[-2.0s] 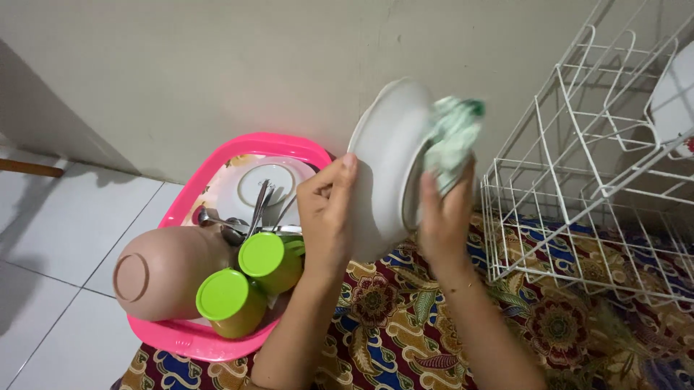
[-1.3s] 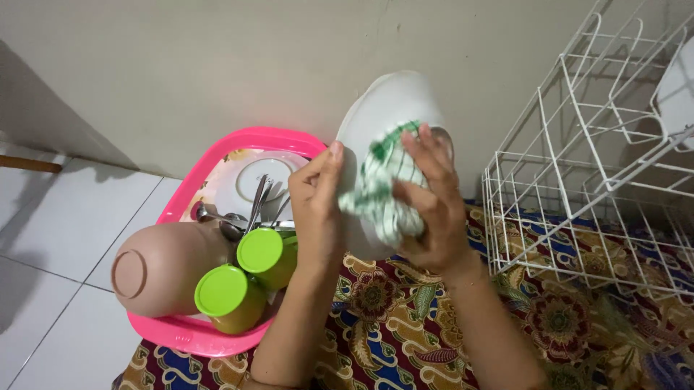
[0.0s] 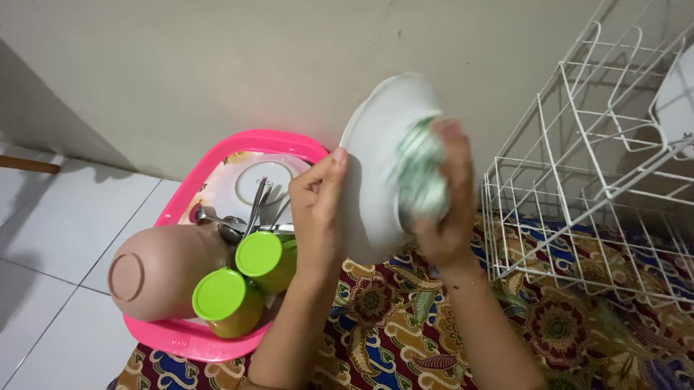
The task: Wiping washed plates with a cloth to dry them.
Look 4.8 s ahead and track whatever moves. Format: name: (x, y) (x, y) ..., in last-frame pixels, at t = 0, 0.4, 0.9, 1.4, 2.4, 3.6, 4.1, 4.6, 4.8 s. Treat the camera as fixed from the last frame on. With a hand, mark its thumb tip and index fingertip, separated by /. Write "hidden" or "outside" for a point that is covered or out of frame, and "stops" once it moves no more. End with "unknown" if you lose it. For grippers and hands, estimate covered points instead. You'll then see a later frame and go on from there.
white floral deep plate: (390, 167) (383, 162) (373, 164) (384, 164) (357, 135) (403, 170) (407, 207) (406, 205) (394, 226)
green and white checked cloth: (421, 171) (379, 201) (399, 179) (430, 159) (359, 214) (378, 194) (445, 162) (432, 173) (420, 185)
left hand: (337, 156)/(352, 188) (325, 150)/(350, 169) (321, 154)/(343, 177) (335, 154)/(354, 183) (281, 146)/(304, 175) (352, 151)/(364, 183) (385, 179)/(399, 182) (383, 198)/(397, 178) (397, 209)/(393, 215)
right hand: (409, 194)/(437, 144) (384, 230)/(403, 173) (390, 211)/(420, 148) (418, 183)/(452, 139) (346, 255)/(361, 211) (363, 228)/(379, 186) (442, 168)/(456, 137) (433, 186)/(458, 146) (393, 219)/(414, 182)

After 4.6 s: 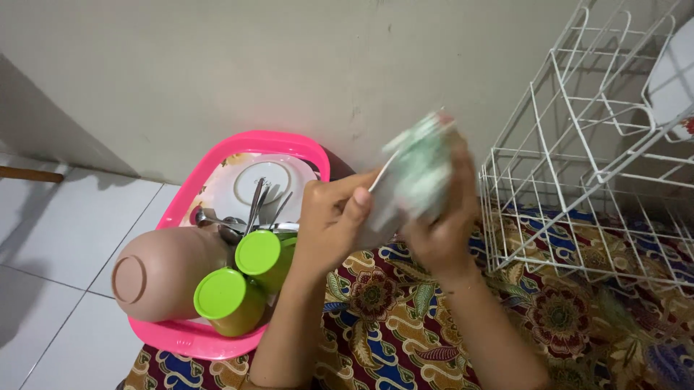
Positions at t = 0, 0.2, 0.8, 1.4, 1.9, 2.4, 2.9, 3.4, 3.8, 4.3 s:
white floral deep plate: (395, 197) (385, 219) (359, 134) (406, 183) (390, 157) (394, 168) (394, 233) (407, 155) (408, 195) (400, 193)
green and white checked cloth: (421, 165) (408, 176) (356, 213) (486, 128) (431, 156) (472, 126) (406, 190) (527, 115) (497, 135) (474, 144)
left hand: (370, 191)/(386, 171) (386, 202)/(384, 208) (284, 141)/(316, 163) (371, 173)/(377, 190) (325, 149)/(335, 188) (358, 157)/(373, 171) (403, 220)/(395, 214) (312, 177)/(320, 201) (367, 182)/(367, 160) (351, 173)/(354, 182)
right hand: (421, 178)/(445, 138) (384, 211)/(400, 174) (351, 249)/(365, 207) (483, 151)/(473, 134) (416, 199)/(438, 147) (446, 160)/(477, 121) (412, 222)/(406, 169) (508, 148)/(509, 125) (475, 161)/(491, 140) (430, 188)/(475, 138)

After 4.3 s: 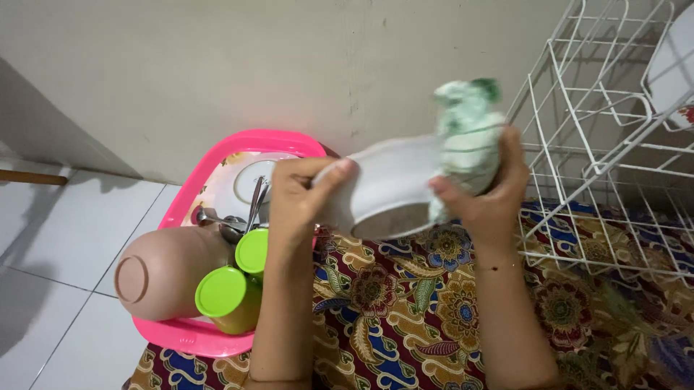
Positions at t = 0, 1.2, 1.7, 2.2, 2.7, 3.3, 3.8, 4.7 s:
white floral deep plate: (395, 187) (406, 180) (407, 117) (388, 219) (385, 94) (382, 134) (389, 140) (397, 184)
green and white checked cloth: (468, 136) (520, 121) (543, 114) (413, 177) (520, 132) (379, 231) (439, 139) (418, 124)
left hand: (346, 167)/(350, 177) (346, 164)/(353, 179) (316, 144)/(330, 137) (385, 183)/(380, 183) (260, 158)/(288, 124) (270, 136)/(350, 123) (314, 135)/(347, 138) (339, 154)/(373, 146)
right hand: (424, 182)/(469, 131) (454, 166)/(488, 134) (510, 135)/(484, 133) (392, 211)/(412, 178) (469, 155)/(459, 173) (404, 187)/(413, 183) (422, 170)/(482, 95) (414, 153)/(423, 101)

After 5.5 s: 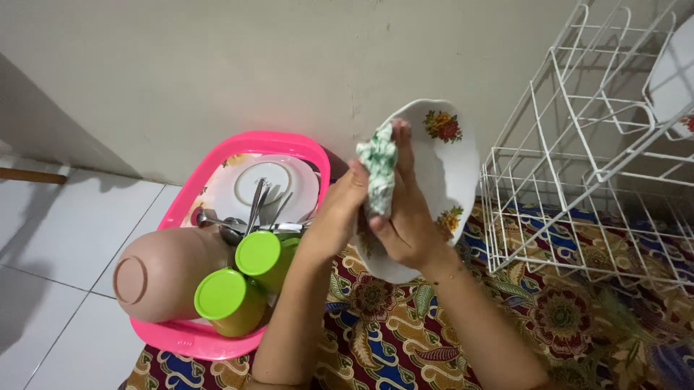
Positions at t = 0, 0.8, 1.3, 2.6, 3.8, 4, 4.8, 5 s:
white floral deep plate: (416, 190) (381, 143) (372, 130) (431, 202) (374, 150) (352, 134) (381, 155) (416, 178)
green and white checked cloth: (378, 169) (424, 127) (383, 147) (419, 134) (403, 146) (342, 189) (355, 163) (368, 176)
left hand: (356, 162)/(386, 152) (313, 182)/(340, 103) (278, 168)/(318, 125) (370, 163)/(402, 146) (316, 181)/(333, 116) (262, 165)/(313, 131) (300, 155)/(340, 117) (327, 161)/(387, 154)
right hand: (373, 217)/(363, 154) (406, 153)/(425, 108) (386, 192)/(375, 148) (384, 166)/(444, 110) (393, 193)/(425, 114) (357, 224)/(367, 165) (358, 197)/(387, 137) (355, 224)/(363, 150)

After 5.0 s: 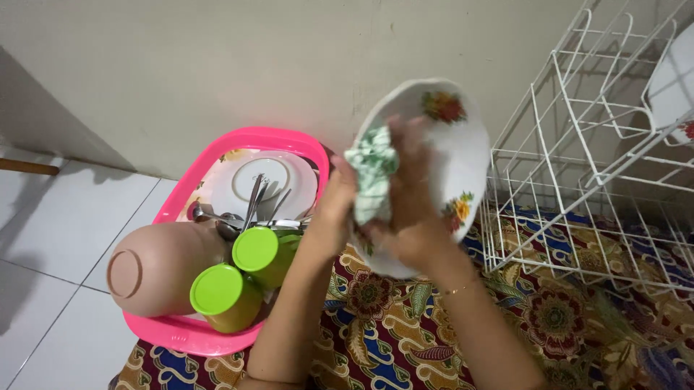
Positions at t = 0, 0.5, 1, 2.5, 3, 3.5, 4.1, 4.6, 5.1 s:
white floral deep plate: (419, 177) (407, 182) (419, 193) (418, 191) (420, 197) (415, 196) (413, 196) (445, 174) (427, 164)
green and white checked cloth: (372, 173) (378, 179) (391, 179) (388, 172) (417, 145) (456, 129) (450, 130) (506, 123) (498, 131)
left hand: (332, 158)/(390, 153) (352, 164)/(376, 129) (365, 169)/(393, 132) (356, 161)/(391, 150) (384, 174)/(399, 132) (382, 190)/(405, 131) (381, 186)/(403, 133) (419, 227)/(429, 142) (321, 211)/(378, 101)
right hand: (358, 221)/(368, 147) (370, 205)/(389, 134) (372, 199)/(402, 131) (370, 195)/(423, 125) (391, 182)/(418, 135) (428, 152)/(479, 118) (412, 156)/(468, 122) (440, 148)/(495, 120) (464, 138)/(517, 107)

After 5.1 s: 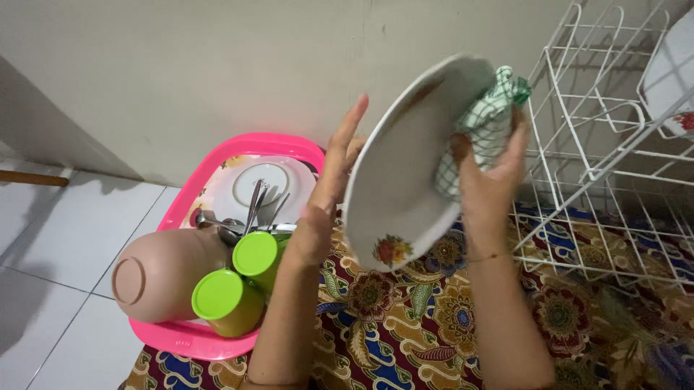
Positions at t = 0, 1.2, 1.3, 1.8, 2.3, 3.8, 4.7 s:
white floral deep plate: (418, 163) (398, 175) (388, 164) (405, 197) (406, 192) (396, 190) (397, 201)
green and white checked cloth: (486, 128) (366, 165) (339, 210) (425, 130) (400, 139) (386, 144) (447, 125)
left hand: (298, 212)/(361, 103) (329, 158)/(375, 144) (304, 152)/(353, 147) (351, 165)/(381, 139) (341, 164)/(372, 153) (327, 160)/(366, 139) (343, 168)/(380, 143)
right hand: (452, 136)/(505, 103) (352, 215)/(356, 155) (339, 251)/(340, 180) (407, 172)/(440, 125) (396, 170)/(399, 129) (387, 166)/(403, 107) (432, 149)/(486, 105)

